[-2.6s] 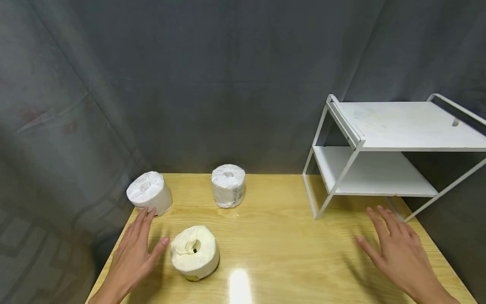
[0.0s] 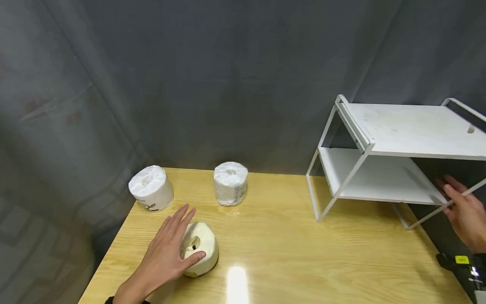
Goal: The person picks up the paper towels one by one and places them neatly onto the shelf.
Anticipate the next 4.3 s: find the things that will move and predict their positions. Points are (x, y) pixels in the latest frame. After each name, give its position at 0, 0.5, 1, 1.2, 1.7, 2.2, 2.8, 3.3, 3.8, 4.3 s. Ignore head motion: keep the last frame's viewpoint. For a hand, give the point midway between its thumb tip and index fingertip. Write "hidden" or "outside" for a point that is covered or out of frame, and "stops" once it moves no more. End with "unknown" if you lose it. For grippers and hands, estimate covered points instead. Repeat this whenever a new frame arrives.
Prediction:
white two-tier shelf: (399, 159) (398, 158) (396, 157) (395, 157) (382, 157) (366, 156) (354, 155) (345, 154) stops

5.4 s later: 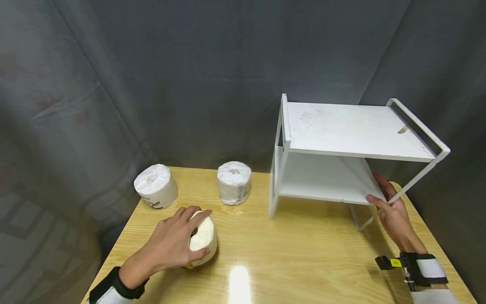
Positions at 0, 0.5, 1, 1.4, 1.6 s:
cream paper roll with cartoon wrapper: (195, 240) (194, 232) (196, 221) (199, 213) (202, 208)
left hand: (211, 234) (210, 225) (212, 214) (216, 203) (218, 199)

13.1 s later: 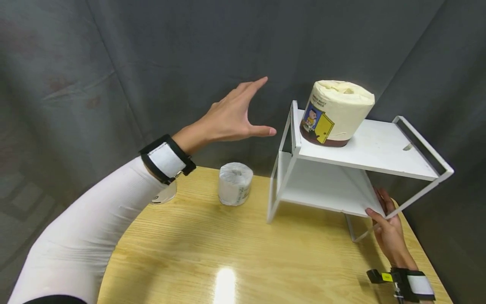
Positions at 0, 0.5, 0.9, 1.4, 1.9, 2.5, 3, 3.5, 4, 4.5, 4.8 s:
white wrapped paper roll: (235, 184) (235, 184) (235, 184) (235, 184) (235, 184) (235, 184) (235, 184) (235, 184) (235, 184) (234, 188) (232, 194)

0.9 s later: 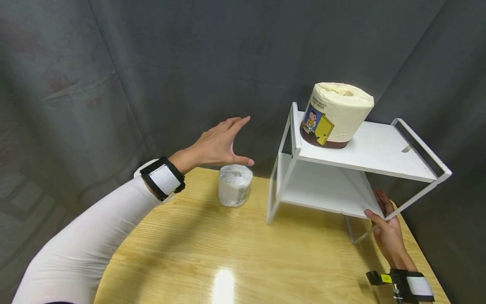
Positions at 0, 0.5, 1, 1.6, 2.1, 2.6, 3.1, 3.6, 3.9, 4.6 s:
white wrapped paper roll: (235, 186) (235, 186) (235, 186) (235, 186) (235, 186) (235, 185) (235, 185) (234, 189) (232, 195) (233, 205)
left hand: (254, 139) (250, 148) (247, 159) (246, 169) (247, 174) (248, 177) (249, 180) (248, 183) (246, 189) (248, 201)

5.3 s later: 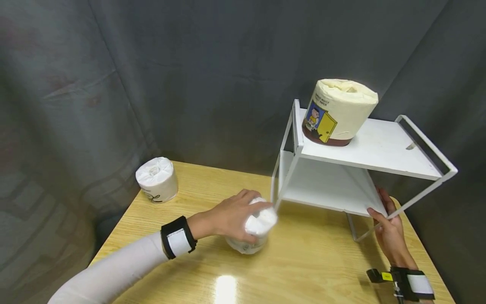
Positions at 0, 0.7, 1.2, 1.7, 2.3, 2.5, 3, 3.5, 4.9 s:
white wrapped paper roll: (251, 226) (283, 241) (307, 233) (324, 226) (336, 213) (339, 208) (340, 198) (338, 192) (343, 181)
left hand: (268, 224) (300, 243) (324, 237) (345, 228) (359, 214) (362, 208) (364, 198) (360, 193) (365, 173)

